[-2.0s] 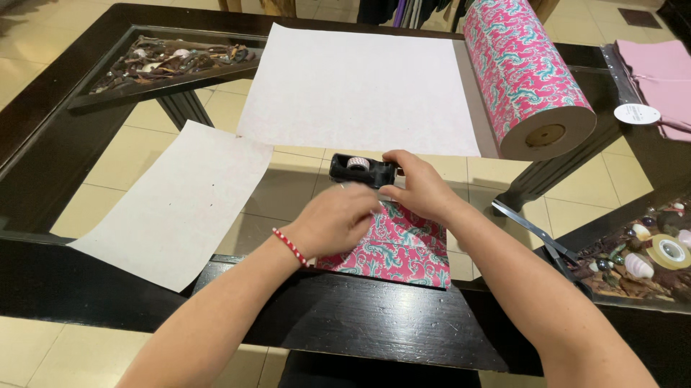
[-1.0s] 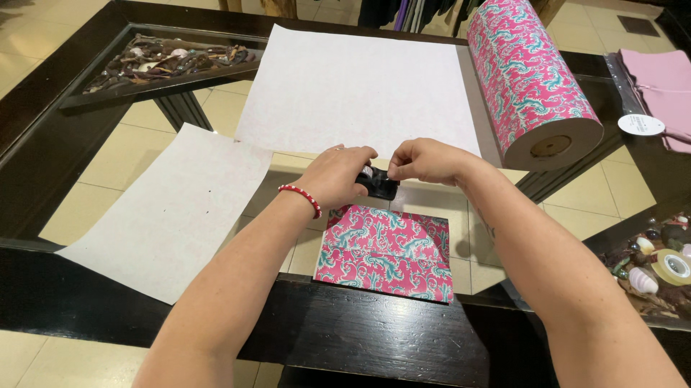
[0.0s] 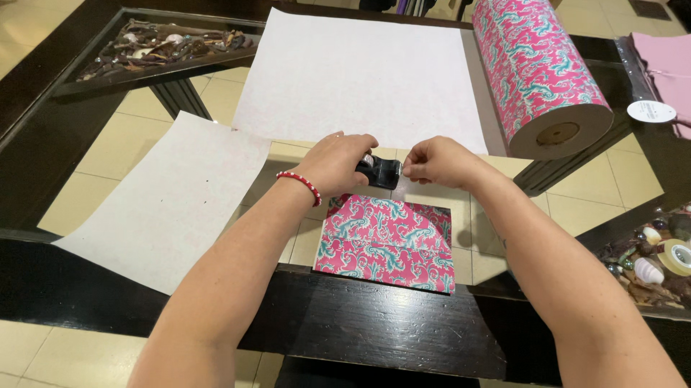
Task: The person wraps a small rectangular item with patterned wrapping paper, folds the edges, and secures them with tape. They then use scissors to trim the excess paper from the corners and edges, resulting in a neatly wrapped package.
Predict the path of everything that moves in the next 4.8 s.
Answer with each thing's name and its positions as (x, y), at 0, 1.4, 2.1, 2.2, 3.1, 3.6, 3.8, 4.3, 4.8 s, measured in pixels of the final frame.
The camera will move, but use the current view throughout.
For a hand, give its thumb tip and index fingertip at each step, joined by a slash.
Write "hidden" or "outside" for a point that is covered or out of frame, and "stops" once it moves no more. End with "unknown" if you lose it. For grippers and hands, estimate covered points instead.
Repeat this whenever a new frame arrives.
pink patterned paper package: (385, 244) (391, 237) (393, 238) (398, 238) (398, 232) (395, 234) (402, 233) (405, 232) (409, 234)
left hand: (364, 182)/(371, 151) (377, 236)/(378, 228) (384, 248)/(386, 233) (389, 253)/(390, 231) (402, 256)/(403, 215) (368, 266)/(352, 208) (416, 258)/(401, 211) (425, 255)/(412, 212) (423, 255)/(412, 213)
right hand: (405, 175)/(408, 174) (421, 299)/(418, 286) (422, 295)/(420, 279) (424, 292)/(422, 275) (443, 183)/(450, 169) (453, 183)/(456, 172) (451, 183)/(454, 172) (461, 179)/(463, 170) (474, 196)/(471, 173)

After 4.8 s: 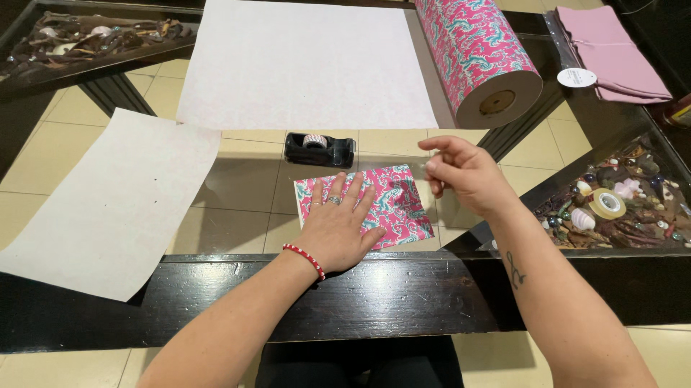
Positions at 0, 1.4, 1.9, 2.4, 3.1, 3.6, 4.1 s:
left hand: (385, 227)/(372, 189) (374, 241)/(358, 188) stops
right hand: (426, 166)/(422, 145) (371, 209)/(367, 199) (369, 209)/(364, 200) (367, 209)/(365, 199) (359, 213)/(366, 202) (379, 209)/(392, 207) (376, 196)/(354, 177)

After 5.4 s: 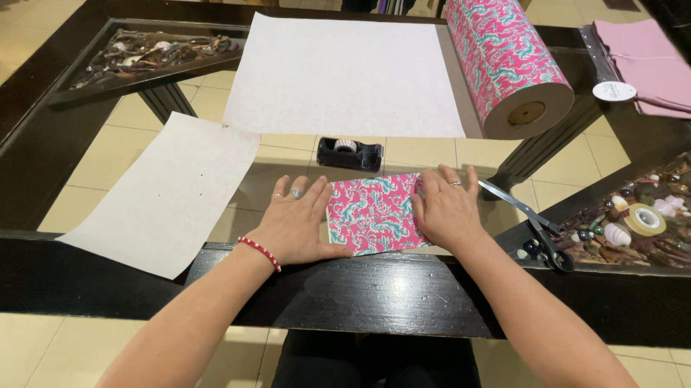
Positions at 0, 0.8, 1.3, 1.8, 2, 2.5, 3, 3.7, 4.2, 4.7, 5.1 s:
left hand: (355, 253)/(327, 189) (369, 279)/(373, 250) (326, 276)/(327, 243) (348, 176)/(348, 142) (354, 168)/(352, 134) (351, 170)/(350, 145) (351, 169)/(351, 143) (345, 162)/(345, 134) (418, 220)/(412, 183) (416, 222)/(409, 188) (418, 223)/(408, 187)
right hand: (415, 196)/(423, 178) (418, 263)/(413, 255) (444, 265)/(437, 252) (412, 173)/(406, 167) (386, 147)/(386, 140) (366, 150)/(370, 153) (390, 157)/(392, 159) (420, 156)/(415, 149) (442, 194)/(444, 177) (422, 203)/(422, 193) (414, 212)/(413, 204)

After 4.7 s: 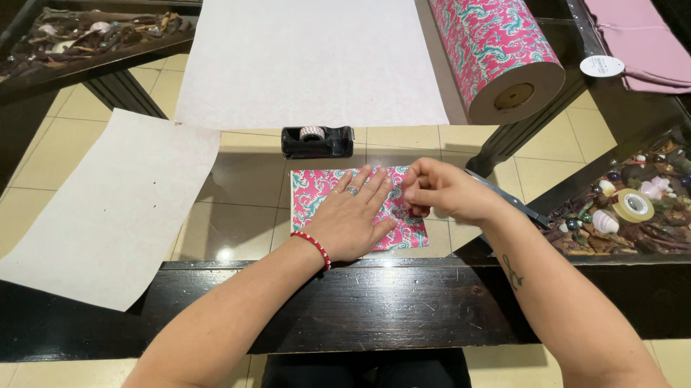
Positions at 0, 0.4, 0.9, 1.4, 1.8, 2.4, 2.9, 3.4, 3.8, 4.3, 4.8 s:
left hand: (397, 221)/(389, 182) (400, 222)/(388, 181) (397, 223)/(387, 183) (390, 223)/(387, 182) (399, 222)/(389, 182) (397, 223)/(388, 179) (326, 159)/(320, 112) (312, 157)/(312, 116) stops
right hand: (404, 199)/(403, 187) (396, 207)/(394, 198) (395, 207)/(394, 199) (389, 210)/(395, 201) (396, 209)/(412, 208) (396, 201)/(411, 197) (349, 128)/(348, 124) (342, 136)/(343, 137) (354, 132)/(362, 137) (362, 135)/(367, 139) (360, 136)/(364, 139)

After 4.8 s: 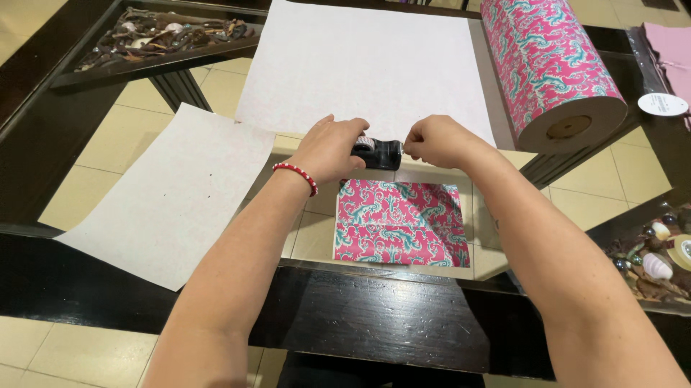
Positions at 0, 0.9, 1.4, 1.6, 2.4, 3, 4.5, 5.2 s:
pink patterned paper package: (401, 222) (398, 225) (396, 224) (397, 225) (400, 225) (399, 224) (393, 246) (435, 260)
left hand: (360, 164)/(364, 127) (354, 238)/(354, 220) (351, 237)/(353, 220) (350, 238)/(354, 220) (352, 238)/(356, 218) (354, 238)/(360, 222) (405, 227)/(404, 194) (430, 265)/(429, 258)
right hand: (409, 150)/(411, 153) (381, 207)/(376, 198) (359, 224)/(361, 213) (363, 224)/(365, 214) (361, 223)/(363, 217) (379, 224)/(392, 219) (445, 284)/(443, 273) (477, 260)/(489, 248)

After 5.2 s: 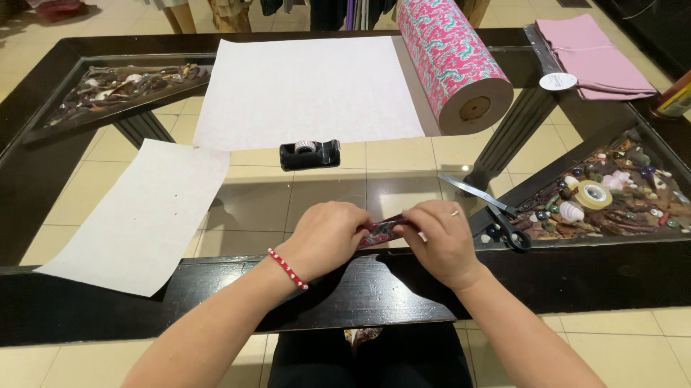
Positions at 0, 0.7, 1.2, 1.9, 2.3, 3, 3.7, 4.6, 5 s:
pink patterned paper package: (373, 233) (371, 230) (372, 234) (357, 228) (367, 224) (364, 216) (353, 209) (355, 217) (356, 221)
black-handled scissors: (492, 203) (492, 203) (492, 203) (480, 200) (437, 207) (443, 214) (435, 220) (461, 219) (454, 223)
left hand: (364, 235)/(364, 231) (376, 226)/(381, 217) (391, 221)/(393, 220) (391, 217)/(394, 218) (409, 220)/(412, 227) (401, 213)/(406, 221) (394, 214)/(398, 224) (372, 205)/(378, 209) (375, 208)/(380, 213)
right hand: (398, 222)/(402, 209) (406, 221)/(404, 213) (410, 223)/(409, 211) (490, 217)/(494, 201) (441, 233)/(448, 207) (441, 237)/(459, 211) (436, 247)/(439, 217) (478, 250)/(480, 215) (470, 251)/(473, 222)

